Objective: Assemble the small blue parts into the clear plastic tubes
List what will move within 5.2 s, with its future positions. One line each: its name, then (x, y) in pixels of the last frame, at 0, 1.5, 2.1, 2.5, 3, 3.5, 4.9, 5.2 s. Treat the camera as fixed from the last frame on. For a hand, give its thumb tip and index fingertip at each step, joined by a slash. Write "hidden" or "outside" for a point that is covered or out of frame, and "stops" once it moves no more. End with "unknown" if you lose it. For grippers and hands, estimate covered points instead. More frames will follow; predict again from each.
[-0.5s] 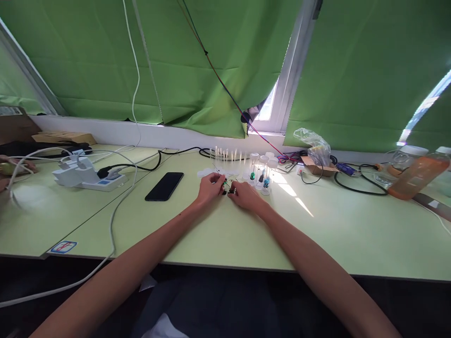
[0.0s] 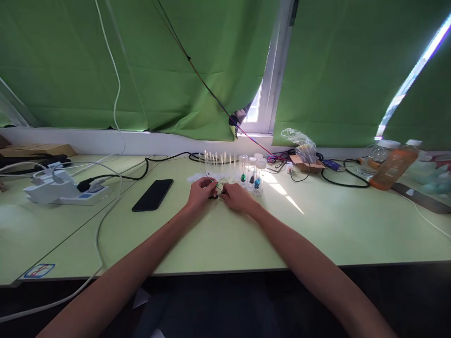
small green and black part: (215, 190) (219, 183) stops
right hand: (221, 196)/(225, 195) (222, 186)/(223, 185) (222, 185)/(224, 184) (222, 185)/(224, 184) (222, 183)/(224, 182) (222, 179)/(226, 189) (222, 182)/(224, 181) (223, 179)/(225, 184)

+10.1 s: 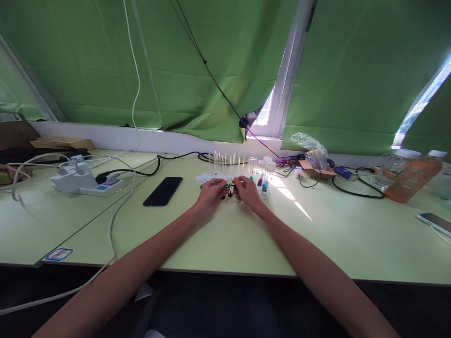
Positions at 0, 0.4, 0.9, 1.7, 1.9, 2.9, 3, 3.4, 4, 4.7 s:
left hand: (228, 181)/(224, 182) (225, 180)/(223, 181) (228, 181)/(225, 183) (227, 177)/(228, 189) stops

